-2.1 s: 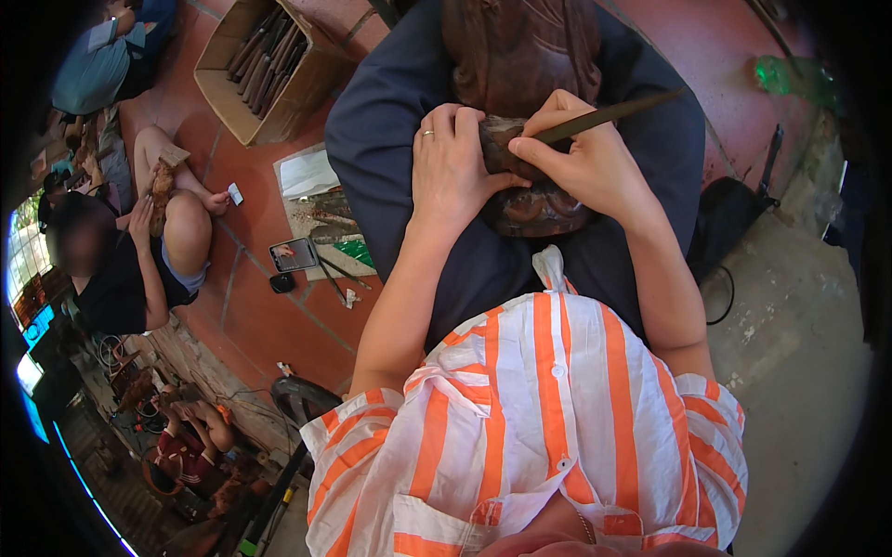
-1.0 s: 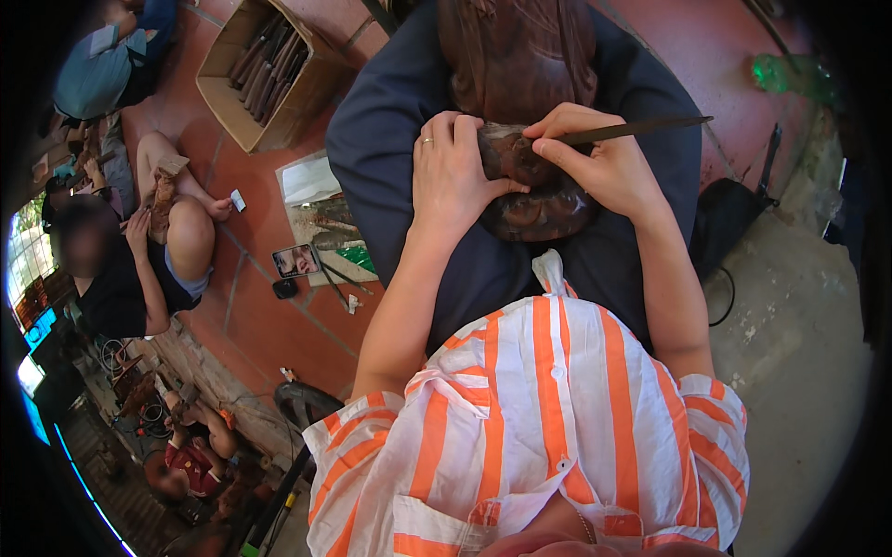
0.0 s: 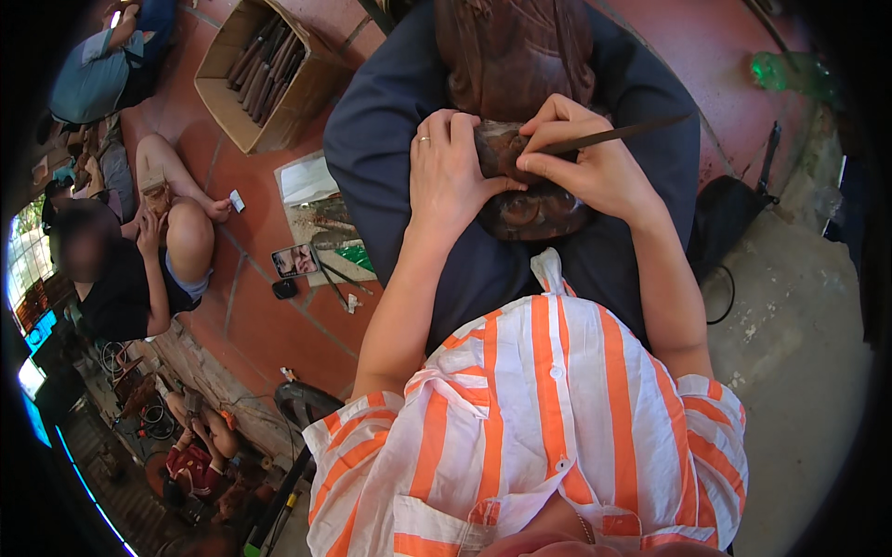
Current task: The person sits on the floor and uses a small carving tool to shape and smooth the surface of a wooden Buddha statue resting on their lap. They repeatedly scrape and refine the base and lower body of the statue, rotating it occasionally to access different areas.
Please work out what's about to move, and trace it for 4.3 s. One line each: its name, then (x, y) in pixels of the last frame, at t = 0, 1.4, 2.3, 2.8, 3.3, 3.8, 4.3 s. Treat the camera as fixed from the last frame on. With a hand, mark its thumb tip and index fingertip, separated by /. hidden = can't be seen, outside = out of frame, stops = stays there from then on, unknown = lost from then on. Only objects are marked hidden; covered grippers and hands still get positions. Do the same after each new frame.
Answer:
long pointed metal carving blade: (605, 136) (603, 113) (593, 127) (607, 117) (583, 147) (606, 134) (594, 129)
right hand: (531, 154)/(531, 147) (522, 142)/(526, 136) (513, 151)/(518, 140) (526, 140)/(531, 140) (515, 155)/(518, 144) (523, 150)/(525, 143) (525, 144)/(530, 140)

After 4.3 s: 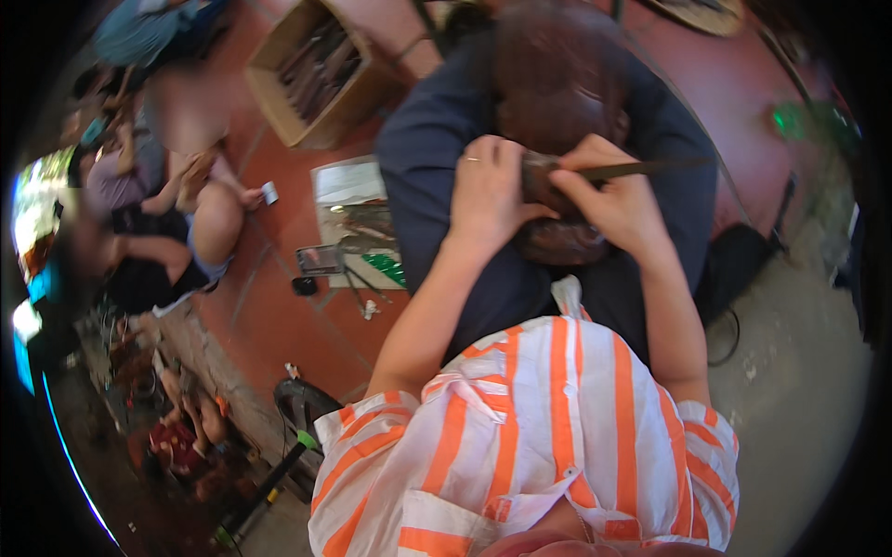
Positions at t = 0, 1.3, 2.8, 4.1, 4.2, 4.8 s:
long pointed metal carving blade: (624, 168) (616, 178) (616, 195) (682, 200) (688, 187) (331, 225)
left hand: (539, 208)/(518, 149) (535, 211)/(513, 150) (543, 205)/(530, 150) (533, 200)/(523, 148) (541, 206)/(539, 167) (333, 223)/(339, 219)
right hand: (562, 175)/(566, 172) (553, 191)/(560, 181) (548, 184)/(557, 179) (613, 183)/(607, 189) (608, 214)/(607, 227) (558, 222)/(561, 219)

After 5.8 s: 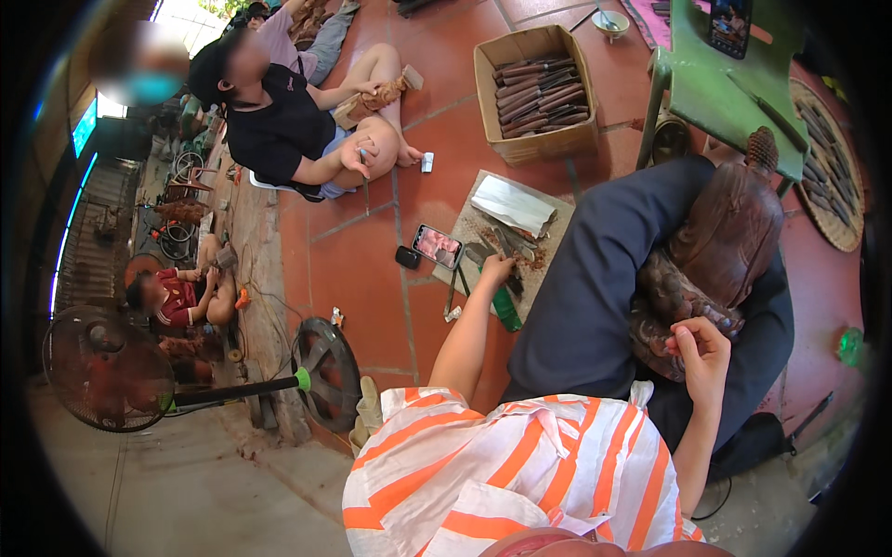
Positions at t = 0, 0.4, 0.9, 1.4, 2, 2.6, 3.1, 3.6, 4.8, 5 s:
flat metal scraper with rounded end: (500, 246) (537, 161) (715, 351) (748, 350) (751, 341) (733, 329) (738, 329) (732, 330) (730, 334) (738, 335)
left hand: (515, 257)/(509, 267) (552, 210)/(549, 194) (662, 341)/(676, 318) (660, 333)/(679, 263) (663, 317)/(675, 261) (655, 311)/(671, 255) stops
right hand: (679, 326)/(673, 328) (674, 330)/(668, 330) (683, 332)/(676, 337) (734, 320)/(735, 329) (719, 309)/(717, 307) (697, 305)/(697, 304) stops

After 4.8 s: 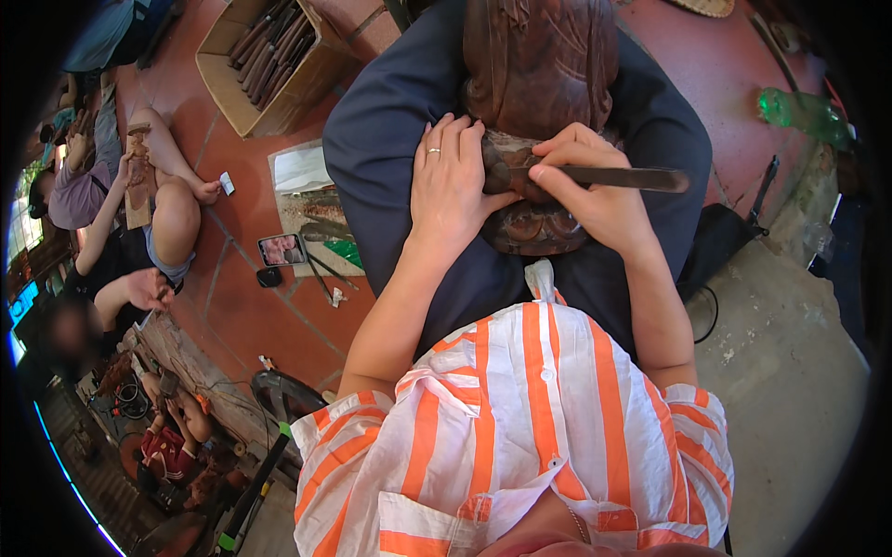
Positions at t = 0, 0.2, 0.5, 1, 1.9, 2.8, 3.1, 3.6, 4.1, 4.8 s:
flat metal scraper with rounded end: (606, 175) (618, 171) (618, 176) (606, 179) (604, 175) (603, 173) (598, 176) (614, 165) (611, 164) (619, 160)

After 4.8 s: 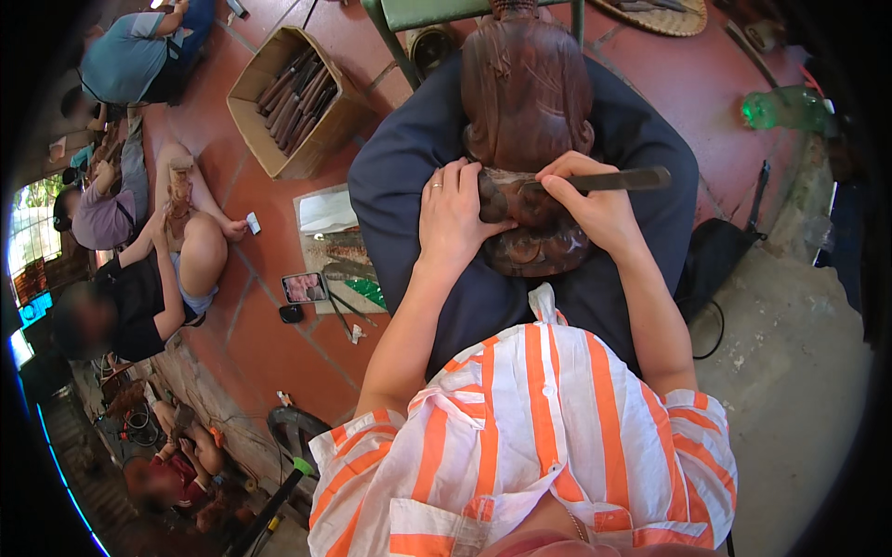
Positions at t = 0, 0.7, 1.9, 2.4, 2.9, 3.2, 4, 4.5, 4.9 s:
dark wooden Buddha statue: (530, 143) (548, 138) (547, 147) stops
flat metal scraper with rounded end: (602, 181) (660, 224) (642, 246) (654, 241) (637, 240) (640, 240) (644, 238) (655, 232) (644, 237)
left hand: (505, 220)/(476, 163) (548, 231)/(515, 181) (546, 238)/(523, 192) stops
right hand: (547, 182)/(549, 184) (613, 197)/(610, 200) (591, 199)/(594, 201) (591, 200)/(594, 199) (588, 198)/(590, 200) stops

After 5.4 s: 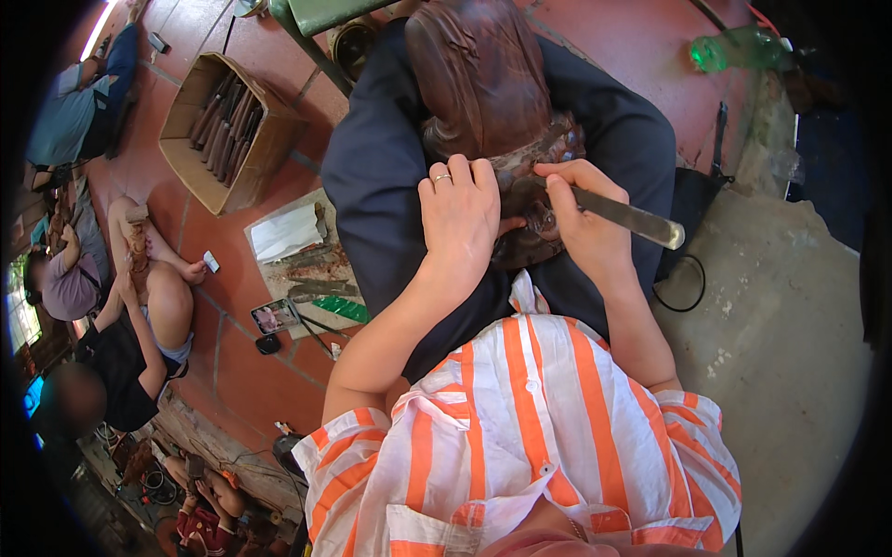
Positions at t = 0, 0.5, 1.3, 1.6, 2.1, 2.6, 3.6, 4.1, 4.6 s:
flat metal scraper with rounded end: (617, 213) (604, 219) (619, 206) (620, 207) (612, 213) (676, 196) (684, 194) stops
left hand: (507, 217)/(477, 183) (508, 216)/(476, 181) (506, 218)/(475, 178) (506, 219)/(475, 178) (506, 219)/(475, 179) (497, 221)/(464, 172) (483, 212)/(437, 160) (461, 205)/(436, 159) (449, 209)/(430, 161)
right hand: (545, 179)/(544, 174) (543, 182)/(543, 179) (548, 178)/(544, 174) (549, 180)/(545, 176) (546, 181)/(547, 177) (645, 157)/(628, 151) (662, 150)/(646, 145) unknown

